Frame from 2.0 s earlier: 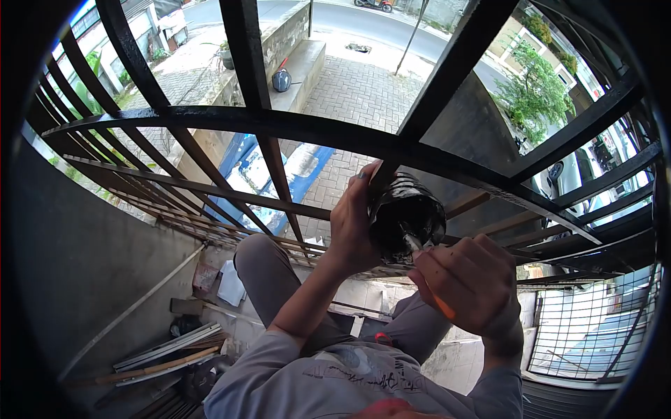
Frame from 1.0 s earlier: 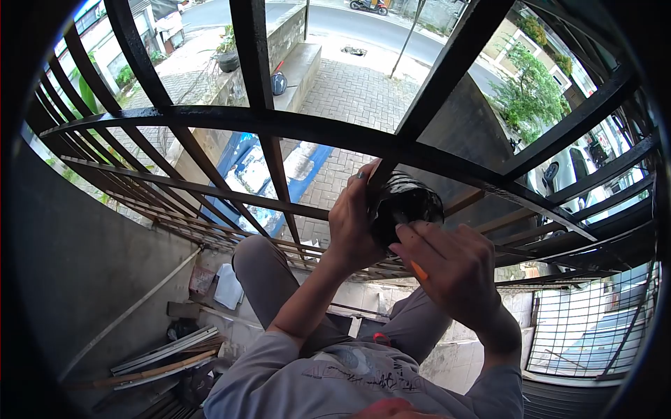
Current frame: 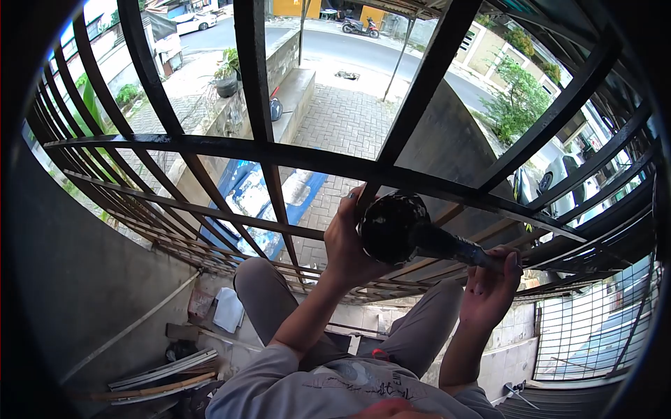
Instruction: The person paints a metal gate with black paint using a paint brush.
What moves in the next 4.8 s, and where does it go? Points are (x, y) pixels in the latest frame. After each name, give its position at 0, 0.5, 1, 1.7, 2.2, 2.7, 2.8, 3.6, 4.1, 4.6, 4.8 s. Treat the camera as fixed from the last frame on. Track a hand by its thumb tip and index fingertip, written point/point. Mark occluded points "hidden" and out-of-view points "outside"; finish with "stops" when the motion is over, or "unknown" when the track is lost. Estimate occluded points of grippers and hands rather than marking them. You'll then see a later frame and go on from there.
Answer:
paint brush with orange handle: (467, 251) (463, 263) (125, 175) (66, 173) (58, 188) (48, 182) (48, 175) (74, 144) (68, 149) stops
left hand: (407, 250)/(362, 189) (398, 260)/(369, 192) stops
right hand: (515, 259)/(498, 252) (528, 295)/(510, 267) (142, 170)/(138, 137) (67, 191)/(72, 178) (65, 193)/(70, 180) (56, 187)/(63, 174) (55, 183)/(63, 170) (58, 145)/(71, 124) (51, 142)/(67, 126) (44, 145)/(58, 133) (49, 152)/(64, 132)

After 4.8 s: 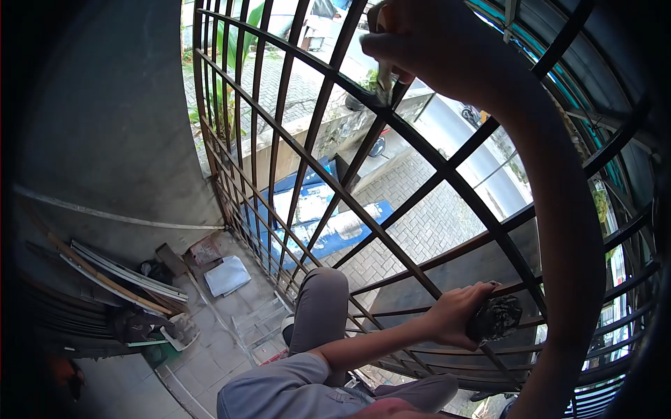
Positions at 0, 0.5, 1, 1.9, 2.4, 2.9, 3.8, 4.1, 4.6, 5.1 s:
paint brush with orange handle: (385, 70) (404, 73) (461, 144) (322, 36) (331, 40) (331, 38) (319, 38) (307, 42) (277, 39) (285, 59)
right hand: (367, 37)/(398, 49) (395, 50)/(437, 67) (443, 110)/(477, 130) (316, 15)/(342, 21) (318, 13)/(345, 19) (316, 4)/(343, 12) (300, 13)/(321, 20) (292, 16)/(312, 21) (269, 48)/(284, 46) (275, 61)/(285, 51)

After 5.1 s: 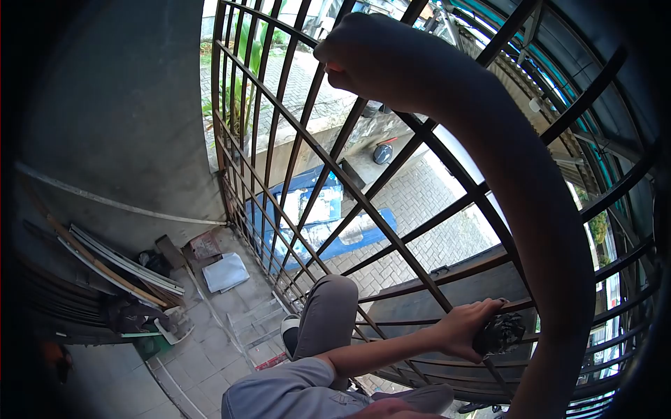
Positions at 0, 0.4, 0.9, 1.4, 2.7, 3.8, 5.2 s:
paint brush with orange handle: (333, 67) (341, 74) (327, 50) (361, 63) (331, 47) (328, 73) (469, 396)
right hand: (323, 67)/(333, 58) (309, 77)/(319, 66) (325, 63)/(346, 62) (342, 65)/(364, 64) (319, 65)/(338, 58) (303, 52)/(323, 49) (488, 403)/(484, 392)

